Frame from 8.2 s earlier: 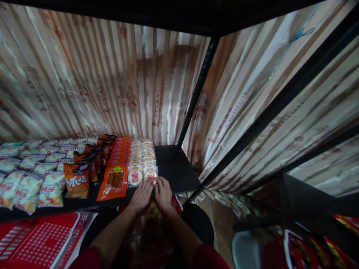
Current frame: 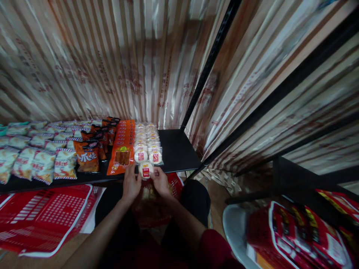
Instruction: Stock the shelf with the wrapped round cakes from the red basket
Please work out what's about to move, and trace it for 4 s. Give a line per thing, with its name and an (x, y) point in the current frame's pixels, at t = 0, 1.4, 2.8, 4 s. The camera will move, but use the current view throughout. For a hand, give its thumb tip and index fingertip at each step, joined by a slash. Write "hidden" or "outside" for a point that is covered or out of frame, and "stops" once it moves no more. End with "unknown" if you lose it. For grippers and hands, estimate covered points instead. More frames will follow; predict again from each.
wrapped round white cake with red label: (146, 170) (141, 160) stops
left hand: (139, 173)/(137, 163) (143, 179)/(144, 168) (130, 160)/(131, 152) (130, 162)/(133, 155)
right hand: (150, 173)/(151, 171) (150, 165)/(149, 160) (148, 161)/(150, 151) (149, 160)/(151, 150)

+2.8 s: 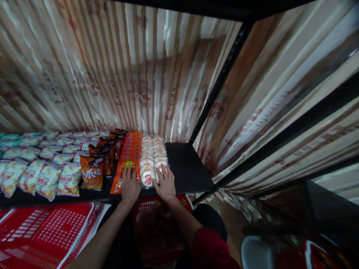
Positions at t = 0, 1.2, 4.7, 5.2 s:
right hand: (154, 179)/(157, 169) (155, 179)/(157, 168) (127, 152)/(134, 146) (127, 152)/(134, 147)

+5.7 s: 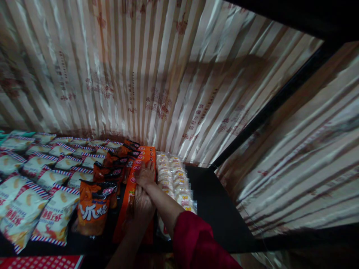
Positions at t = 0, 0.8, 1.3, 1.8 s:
left hand: (156, 189)/(155, 181) (154, 194)/(155, 183) (151, 190)/(150, 184) (148, 191)/(147, 182)
right hand: (135, 173)/(144, 162) (135, 171)/(145, 161) (132, 169)/(133, 156) (132, 167)/(131, 158)

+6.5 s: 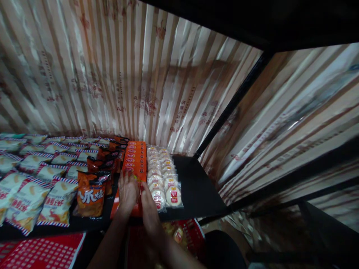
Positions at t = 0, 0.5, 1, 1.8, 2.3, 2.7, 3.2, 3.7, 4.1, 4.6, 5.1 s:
right hand: (143, 191)/(142, 182) (135, 164)/(138, 160) (135, 162)/(138, 160) (135, 162)/(139, 161) (134, 165)/(139, 161) (136, 166)/(138, 158) (169, 189)/(167, 178) (177, 202)/(178, 191) stops

